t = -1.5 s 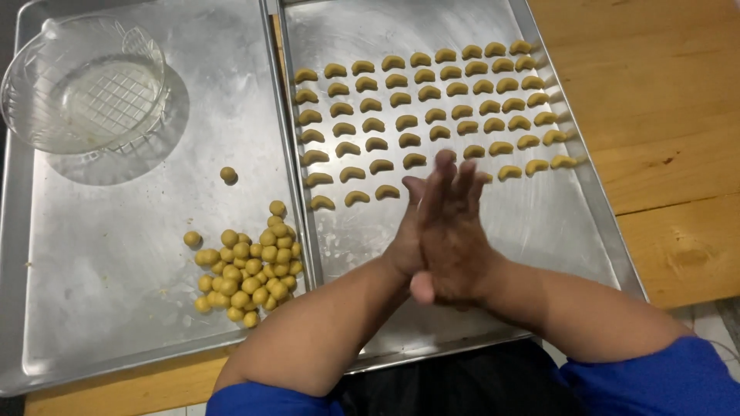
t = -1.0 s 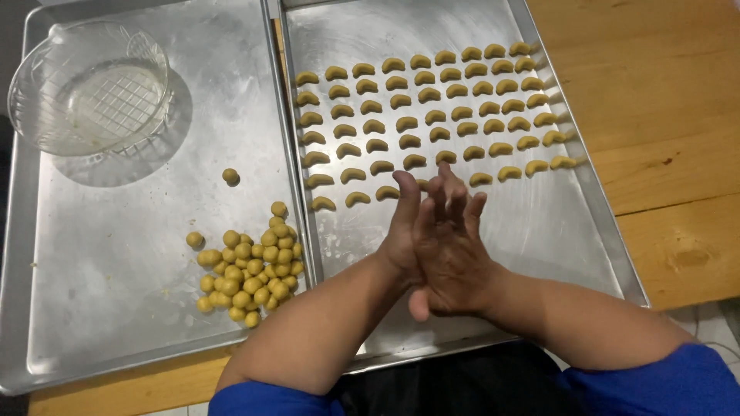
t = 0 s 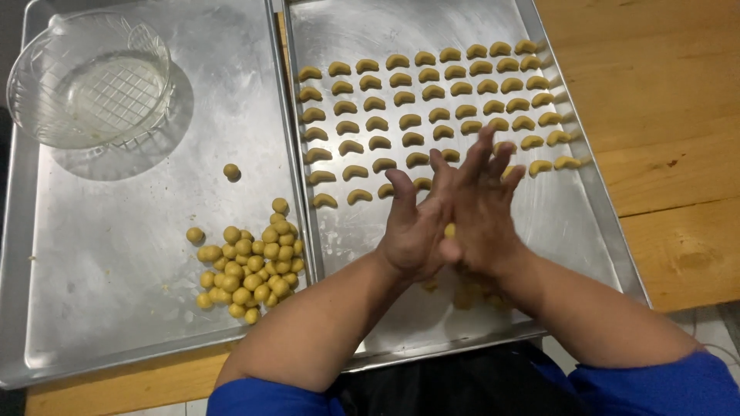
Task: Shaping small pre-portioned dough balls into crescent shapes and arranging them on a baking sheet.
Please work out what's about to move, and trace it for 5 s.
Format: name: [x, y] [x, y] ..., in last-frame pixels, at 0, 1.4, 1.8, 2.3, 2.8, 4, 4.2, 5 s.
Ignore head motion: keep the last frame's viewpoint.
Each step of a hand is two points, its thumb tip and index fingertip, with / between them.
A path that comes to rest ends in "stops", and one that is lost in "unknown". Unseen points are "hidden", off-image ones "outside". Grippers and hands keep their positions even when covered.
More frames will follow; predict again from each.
yellow dough piece: [450, 231] hidden [450, 230] [442, 244] [442, 230] [485, 211] [518, 187] [497, 197]
left hand: [395, 188]/[470, 177] [413, 191]/[477, 153] [399, 187]/[467, 158] [398, 182]/[478, 143] [367, 166]/[465, 148] [428, 176]/[439, 147] [420, 165]/[427, 151] [431, 163]/[421, 149]
right hand: [425, 257]/[437, 150] [437, 262]/[483, 135] [438, 261]/[485, 135] [434, 278]/[471, 148] [505, 217]/[472, 125] [482, 214]/[479, 201] [518, 191]/[517, 175] [505, 204]/[510, 179]

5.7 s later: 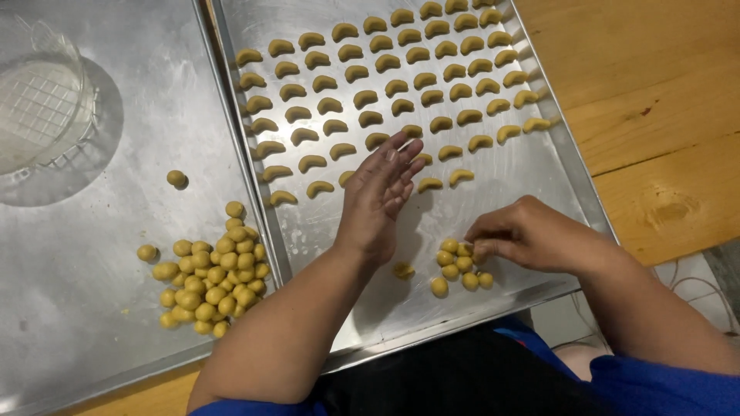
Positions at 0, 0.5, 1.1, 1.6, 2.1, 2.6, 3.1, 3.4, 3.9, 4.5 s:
yellow dough piece: [478, 250] [401, 218] hidden hidden [407, 231] [407, 228] [409, 224] [407, 221] [405, 218] [403, 214]
left hand: [396, 152]/[402, 133] [364, 154]/[440, 149] [353, 159]/[436, 149] [333, 158]/[398, 165] [327, 164]/[430, 128] [341, 178]/[420, 133] [353, 193]/[435, 137] [354, 201]/[429, 121] [350, 193]/[418, 134] [326, 165]/[412, 130]
right hand: [473, 249]/[465, 241] [396, 211]/[390, 165] [379, 297]/[379, 163] [380, 316]/[378, 184] [396, 269]/[409, 139] [404, 236]/[432, 102] [395, 256]/[432, 113] [387, 251]/[411, 109] [404, 235]/[438, 97] [472, 231]/[439, 97]

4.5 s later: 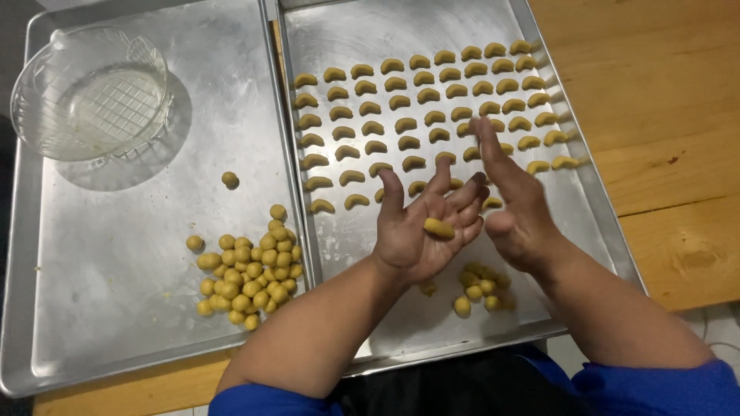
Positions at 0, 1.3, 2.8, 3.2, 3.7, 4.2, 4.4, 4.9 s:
yellow dough piece: [438, 228] [405, 224] [393, 221] [387, 225] stops
yellow dough piece: hidden hidden [480, 276] [467, 269] [391, 249] [397, 254] [399, 256] [405, 261]
left hand: [373, 176]/[453, 153] [342, 198]/[333, 174] [397, 235]/[396, 205] [412, 239]/[404, 206] [350, 184]/[423, 180] [341, 205]/[439, 204] [333, 202]/[412, 191] [322, 214]/[417, 184]
right hand: [510, 242]/[485, 125] [410, 226]/[407, 213] [487, 289]/[472, 266] [467, 272]/[454, 268] [396, 263]/[382, 231] [374, 245]/[405, 149] [381, 336]/[369, 227] [384, 278]/[404, 172]

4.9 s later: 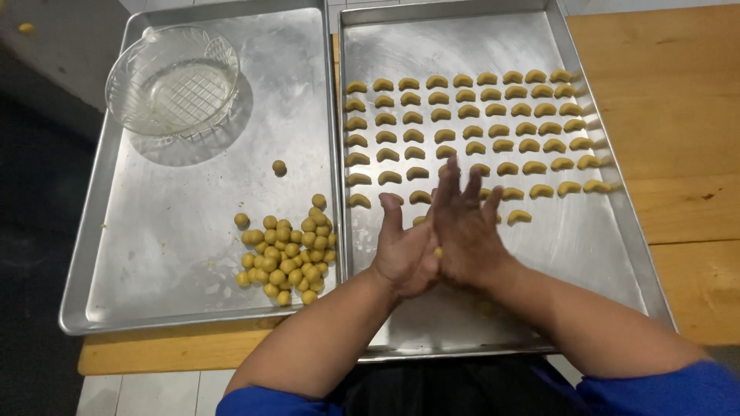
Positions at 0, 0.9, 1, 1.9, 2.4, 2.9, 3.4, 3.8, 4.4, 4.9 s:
left hand: [369, 199]/[456, 184] [387, 195]/[473, 198] [395, 193]/[478, 201] [390, 200]/[466, 195] [385, 198]/[451, 189] [379, 202]/[460, 186] [380, 202]/[462, 189] [381, 203]/[453, 184] [386, 188]/[475, 187] [380, 198]/[442, 183]
right hand: [417, 265]/[445, 172] [426, 251]/[455, 163] [413, 263]/[439, 166] [401, 326]/[411, 210] [407, 324]/[418, 215] [421, 288]/[441, 187] [432, 256]/[457, 164] [425, 261]/[452, 172] [413, 263]/[437, 168] [404, 318]/[408, 206]

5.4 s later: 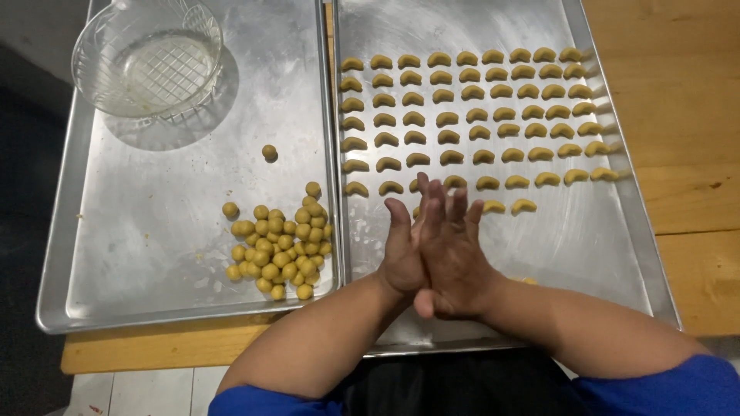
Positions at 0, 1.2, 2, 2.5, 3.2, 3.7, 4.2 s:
yellow dough piece: hidden hidden hidden [430, 241] [432, 235] [445, 195] [391, 213]
left hand: [386, 203]/[444, 168] [406, 210]/[456, 169] [419, 228]/[465, 159] [364, 189]/[451, 163] [407, 181]/[414, 155] [347, 175]/[358, 142] [335, 156]/[332, 133]
right hand: [421, 322]/[432, 202] [421, 319]/[444, 190] [430, 268]/[465, 155] [501, 244]/[450, 148] [433, 241]/[426, 228] [446, 198]/[445, 190] [398, 212]/[399, 199]

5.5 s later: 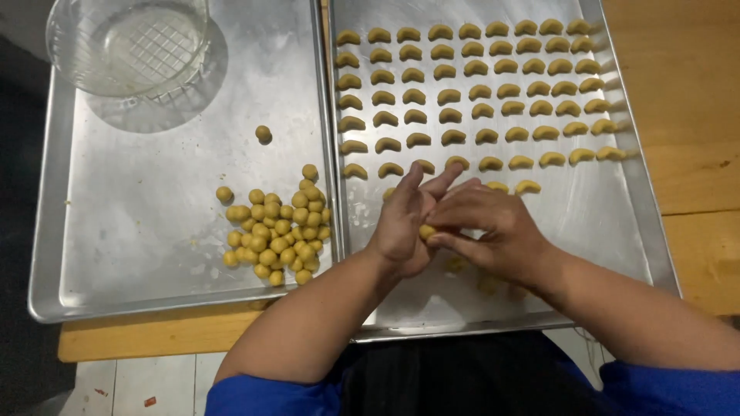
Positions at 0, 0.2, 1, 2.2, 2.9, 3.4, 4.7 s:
left hand: [415, 166]/[461, 164] [383, 157]/[460, 149] [390, 178]/[465, 168] [370, 168]/[471, 149] [381, 173]/[460, 163] [377, 179]/[452, 160] [380, 189]/[441, 150]
right hand: [425, 240]/[424, 227] [434, 225]/[412, 177] [424, 240]/[452, 130] [414, 273]/[436, 156] [395, 303]/[415, 167] [400, 314]/[415, 184] [423, 239]/[461, 124]

